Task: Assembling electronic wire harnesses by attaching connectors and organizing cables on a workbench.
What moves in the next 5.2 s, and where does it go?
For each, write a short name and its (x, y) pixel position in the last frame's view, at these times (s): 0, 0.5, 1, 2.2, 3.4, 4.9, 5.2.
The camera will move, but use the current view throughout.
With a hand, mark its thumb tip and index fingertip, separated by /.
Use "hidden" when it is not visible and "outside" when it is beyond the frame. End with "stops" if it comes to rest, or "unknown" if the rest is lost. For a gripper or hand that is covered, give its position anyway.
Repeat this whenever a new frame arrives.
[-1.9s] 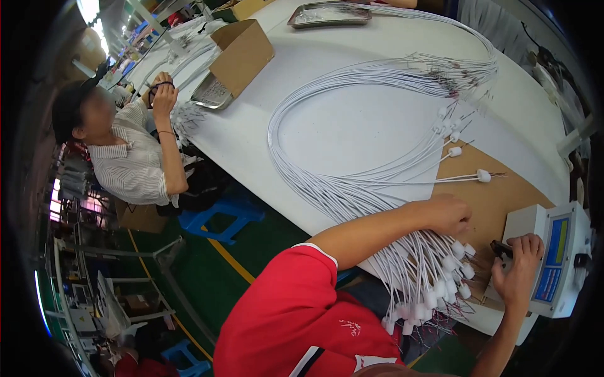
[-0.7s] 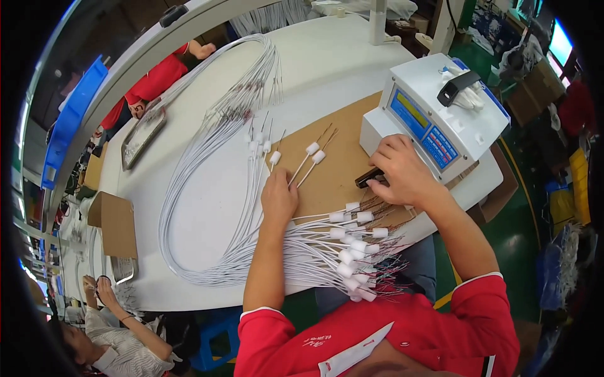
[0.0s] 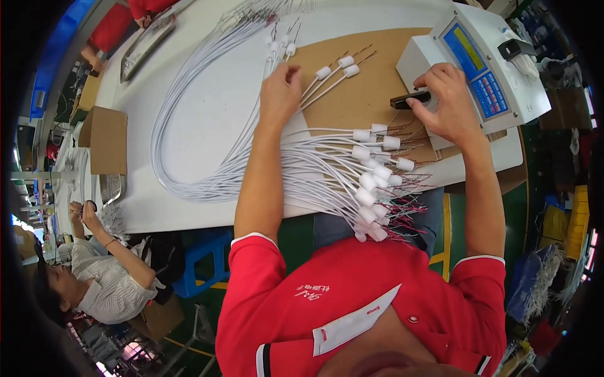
white cable with cylindrical connector: (323, 73) (326, 72) (331, 77) (340, 81) (363, 99) (354, 97) (354, 100)
white cable with cylindrical connector: (351, 71) (351, 71) (349, 56) stops
white cable with cylindrical connector: (345, 61) (345, 61) (344, 50) (332, 51) stops
left hand: (299, 73)/(297, 70) (311, 86)/(307, 79) (315, 87)/(311, 87) (331, 88)/(326, 82) (382, 99)/(369, 92) (363, 97)/(367, 90) (361, 99)/(366, 91)
right hand: (419, 100)/(424, 86) (422, 98)/(426, 83) (421, 100)/(426, 85) (426, 97)/(430, 85) (408, 89)/(405, 81) (393, 91)/(396, 75) (399, 90)/(402, 74)

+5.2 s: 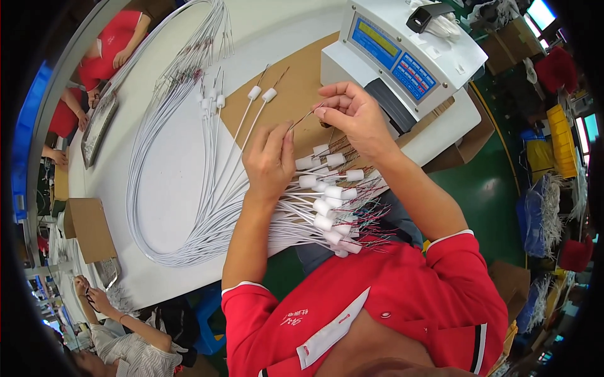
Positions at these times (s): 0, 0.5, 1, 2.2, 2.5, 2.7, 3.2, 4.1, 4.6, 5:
white cable with cylindrical connector: (281, 137) (281, 135) (279, 137) (282, 149) (267, 137) (268, 137) (276, 140) (294, 138) (277, 140) (287, 146)
left hand: (289, 132)/(290, 123) (291, 131)/(290, 121) (290, 131)/(289, 118) (290, 139)/(296, 142) (283, 131)/(286, 133) (288, 128)/(284, 128) (292, 135)/(289, 135) (310, 134)/(307, 123) (295, 131)/(295, 128) (302, 138)/(303, 133)
right hand: (320, 110)/(320, 92) (314, 113)/(315, 93) (311, 114)/(313, 93) (314, 111)/(308, 92) (313, 120)/(313, 100) (313, 119)/(315, 98) (290, 131)/(285, 102) (352, 88)/(343, 76) (351, 113)/(344, 98) (348, 109)/(344, 104)

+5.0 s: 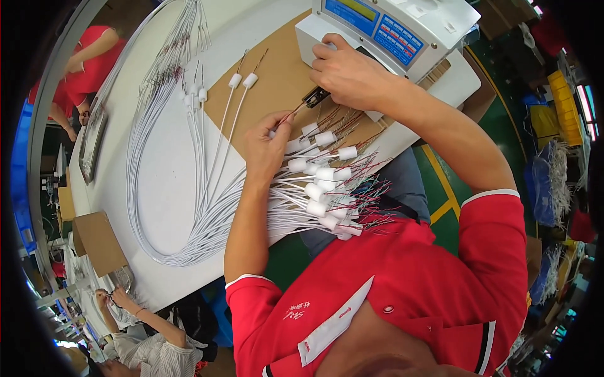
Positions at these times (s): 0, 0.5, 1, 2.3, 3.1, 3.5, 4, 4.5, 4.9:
left hand: (288, 121)/(290, 116) (288, 118)/(288, 113) (287, 117)/(286, 115) (283, 113)/(287, 116) (279, 107)/(282, 111) (289, 115)/(289, 111) (291, 117)/(292, 114) stops
right hand: (334, 84)/(328, 80) (330, 83)/(327, 79) (331, 81)/(316, 69) (329, 79)/(315, 63) (335, 87)/(321, 75) (333, 84)/(325, 77) (332, 83)/(325, 78) (331, 88)/(322, 75) (326, 87)/(315, 61)

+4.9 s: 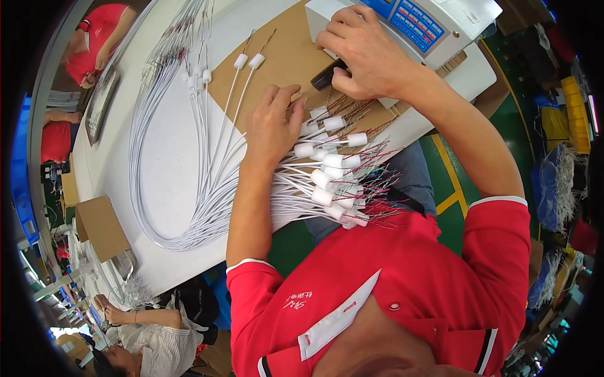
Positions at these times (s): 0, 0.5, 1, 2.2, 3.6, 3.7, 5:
white cable with cylindrical connector: (285, 111) (288, 110) (288, 121) (303, 117) hidden hidden hidden
white cable with cylindrical connector: (256, 60) (256, 60) (256, 60) (275, 53) (294, 108) (295, 107) (295, 117)
left hand: (303, 102)/(298, 90) (310, 104)/(302, 87) (298, 124)/(295, 115) (260, 99)/(247, 79) (302, 109)/(291, 78) (300, 110)/(291, 79) (304, 111)/(302, 95)
right hand: (339, 70)/(327, 42) (340, 70)/(329, 45) (342, 73)/(329, 48) (345, 73)/(332, 60) (336, 65)/(337, 47) (336, 65)/(337, 46) (327, 67)/(331, 45)

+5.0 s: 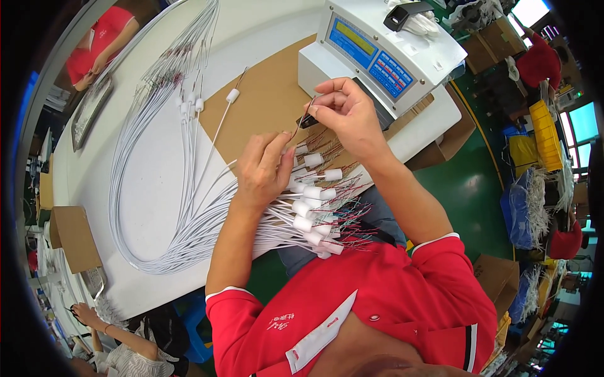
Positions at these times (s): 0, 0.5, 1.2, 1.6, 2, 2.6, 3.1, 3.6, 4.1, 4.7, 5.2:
white cable with cylindrical connector: (281, 151) (275, 160) (275, 167) (266, 160) (254, 148) (266, 153) (263, 150) stops
left hand: (289, 146)/(290, 132) (282, 153)/(291, 157) (292, 164)/(298, 166) (283, 152)/(290, 151) (282, 139)/(279, 138) (286, 144)/(283, 146) (277, 139)/(278, 133) (280, 138)/(279, 135) (280, 136)/(278, 133) (272, 135)/(272, 131) (281, 136)/(278, 136)
right hand: (313, 108)/(317, 89) (311, 124)/(307, 99) (312, 133)/(305, 106) (318, 128)/(315, 106) (318, 133)/(317, 114) (286, 139)/(283, 112) (329, 100)/(322, 83) (327, 104)/(323, 103) (327, 105)/(322, 103) (321, 92)/(312, 79) (329, 99)/(321, 91)

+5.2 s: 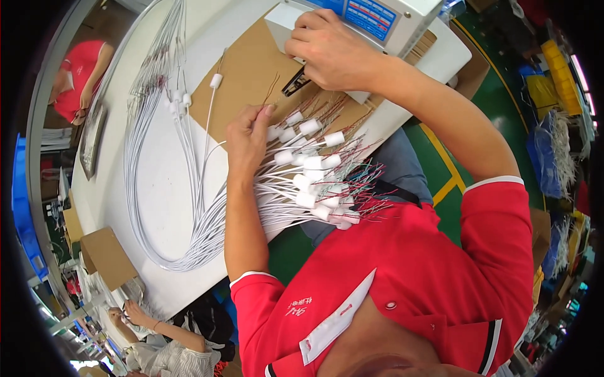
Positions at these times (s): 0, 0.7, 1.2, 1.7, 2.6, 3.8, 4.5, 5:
white cable with cylindrical connector: (251, 125) (242, 115) (252, 128) (255, 127) (259, 123) (256, 125) (267, 132) hidden
white cable with cylindrical connector: (216, 81) (216, 81) (216, 81) (216, 81) (216, 81) (216, 81) (218, 80) (271, 95)
left hand: (269, 109)/(268, 109) (254, 101)/(256, 100) (264, 111)/(265, 110) (268, 114)/(268, 110) (274, 108)/(270, 106) (263, 129)/(257, 118) (214, 124)/(203, 112) (273, 117)/(240, 88)
right hand: (309, 58)/(298, 52) (316, 76)/(307, 65) (306, 64)/(305, 64) (305, 65)/(302, 64) (308, 67)/(296, 50) (313, 65)/(306, 61) (305, 68)/(297, 60) (275, 85)/(272, 81)

